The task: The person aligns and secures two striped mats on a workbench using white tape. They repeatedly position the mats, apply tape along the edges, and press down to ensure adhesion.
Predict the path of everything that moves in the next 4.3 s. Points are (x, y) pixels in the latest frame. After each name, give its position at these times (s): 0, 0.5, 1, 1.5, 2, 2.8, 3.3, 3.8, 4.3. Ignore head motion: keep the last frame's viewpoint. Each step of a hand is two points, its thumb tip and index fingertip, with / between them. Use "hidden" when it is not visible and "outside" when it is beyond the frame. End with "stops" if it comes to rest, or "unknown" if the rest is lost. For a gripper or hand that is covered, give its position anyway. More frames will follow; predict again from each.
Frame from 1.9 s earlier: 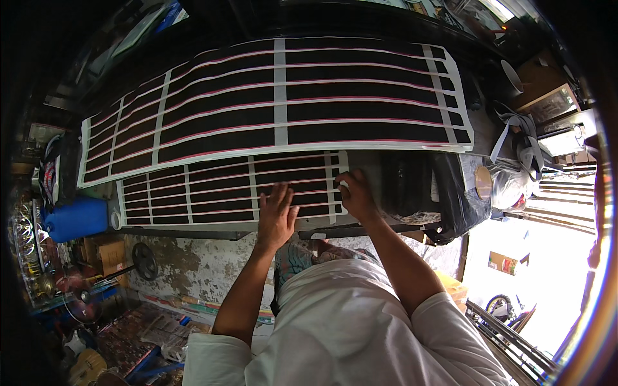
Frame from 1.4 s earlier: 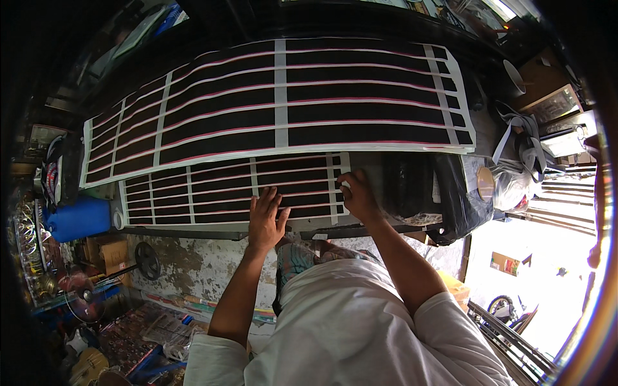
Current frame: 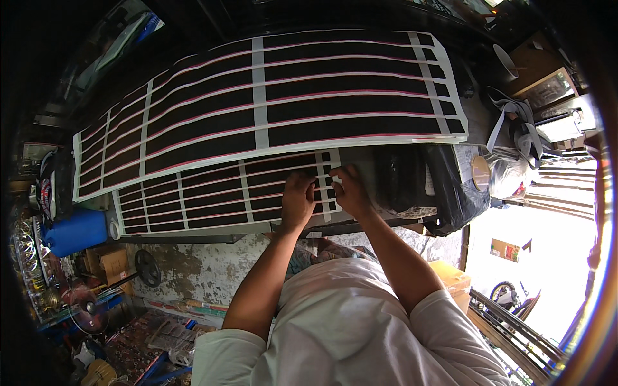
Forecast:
left hand: (311, 184)/(314, 179) (313, 185)/(316, 180) (319, 186)/(320, 175) (326, 189)/(326, 179) (325, 185)/(329, 179) (262, 194)/(258, 182) (244, 200)/(236, 185) stops
right hand: (335, 183)/(332, 174) (336, 184)/(333, 174) (337, 184)/(334, 174) (337, 186)/(334, 170) (336, 191)/(333, 168) (332, 178)/(336, 165) (330, 173)/(334, 167) (332, 170)/(336, 162) (332, 170)/(337, 160)

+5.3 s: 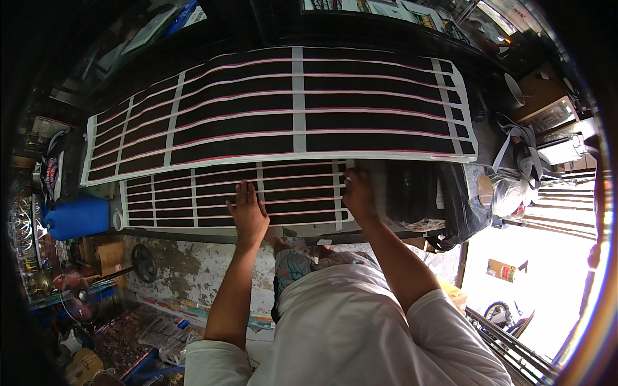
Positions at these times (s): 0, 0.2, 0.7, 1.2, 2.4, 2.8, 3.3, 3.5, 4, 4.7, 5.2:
left hand: (260, 201)/(252, 184) (281, 201)/(278, 181) (316, 201)/(317, 184) (330, 185)/(332, 176) (334, 187)/(335, 179) (281, 177)/(279, 165) (259, 187)/(256, 175) (260, 189)/(257, 175) (262, 190)/(256, 173) (324, 189)/(321, 173) (331, 174)/(330, 165)
right hand: (348, 184)/(346, 174) (348, 186)/(346, 174) (348, 185)/(345, 175) (346, 188)/(344, 173) (344, 191)/(343, 175) (347, 179)/(348, 169) (340, 171)/(341, 166) (340, 172)/(342, 167) (346, 175)/(342, 166) (345, 178)/(342, 169) (342, 179)/(340, 169)

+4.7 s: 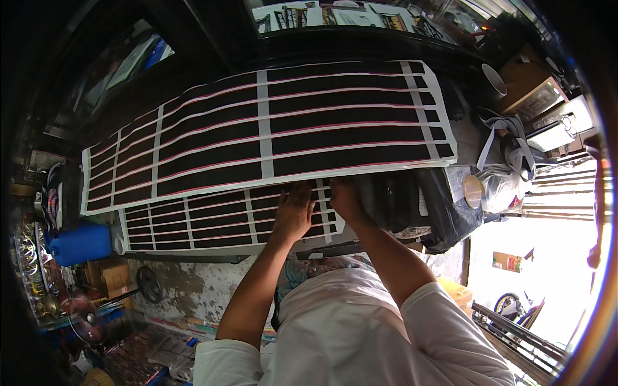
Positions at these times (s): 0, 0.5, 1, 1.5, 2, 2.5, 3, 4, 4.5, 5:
left hand: (311, 204)/(307, 188) (317, 188)/(316, 179) (323, 185)/(322, 171) (258, 192)/(252, 184) (250, 198)/(248, 189) (251, 198)/(248, 189) (252, 198)/(249, 187) (252, 198)/(249, 189) (251, 199)/(248, 188) (268, 189)/(263, 179)
right hand: (332, 191)/(328, 182) (329, 192)/(326, 181) (328, 189)/(325, 177) (326, 179)/(328, 167) (320, 171)/(324, 155) (321, 161)/(332, 151) (322, 160)/(332, 151) (320, 166)/(327, 155) (325, 175)/(325, 161) (321, 180)/(323, 164)

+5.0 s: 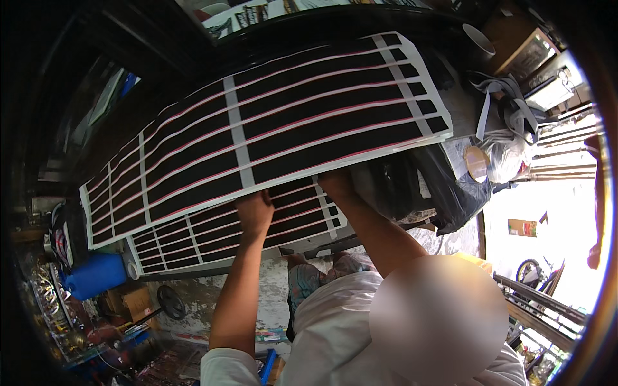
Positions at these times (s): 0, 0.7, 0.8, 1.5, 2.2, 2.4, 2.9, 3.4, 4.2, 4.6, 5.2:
left hand: (266, 192)/(260, 183) (319, 164)/(315, 136) (319, 163)/(316, 136) (280, 203)/(274, 188) (274, 243)/(259, 228) stops
right hand: (319, 174)/(319, 157) (316, 167)/(320, 148) (315, 168)/(320, 148) (331, 174)/(324, 154) (319, 171)/(325, 150) (319, 176)/(329, 152) (322, 174)/(337, 156) (325, 179)/(334, 162) (325, 177)/(333, 161) (321, 173)/(328, 156) (322, 165)/(329, 153)

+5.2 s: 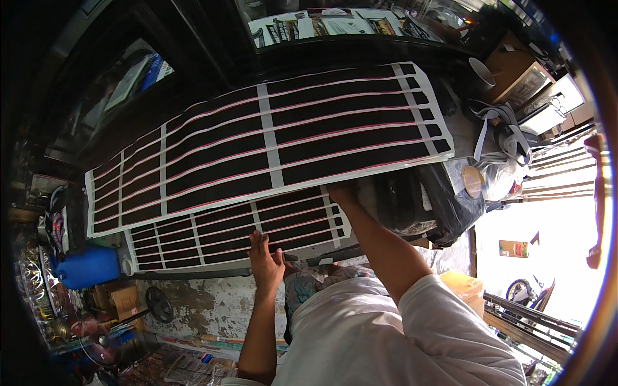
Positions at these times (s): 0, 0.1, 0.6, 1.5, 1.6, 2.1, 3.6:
left hand: (278, 250)/(265, 236) (277, 250)/(265, 236) (278, 250)/(265, 236) (278, 250)/(265, 235) (277, 250)/(265, 236) (283, 249)/(269, 233) (335, 241)/(328, 220)
right hand: (326, 179)/(332, 168) (326, 180)/(332, 168) (326, 183)/(322, 163) (320, 178)/(318, 163) (317, 179)/(317, 163) (337, 223)/(343, 210) (337, 224)/(347, 211)

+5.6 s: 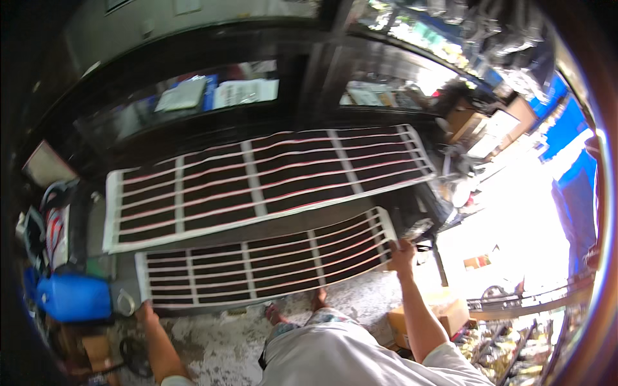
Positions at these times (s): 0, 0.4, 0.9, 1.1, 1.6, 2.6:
long black mat with red and white stripes: (253, 270) (264, 276) (264, 294) (286, 321) (298, 233) (281, 171)
left hand: (139, 294)/(138, 296) (153, 286)/(150, 288) (136, 286)/(127, 280) (92, 305)/(87, 297) unknown
right hand: (389, 247)/(392, 250) (396, 253)/(400, 257) (445, 233)/(450, 229) (482, 214)/(479, 214) (507, 150)/(501, 148) (427, 188)/(438, 179)

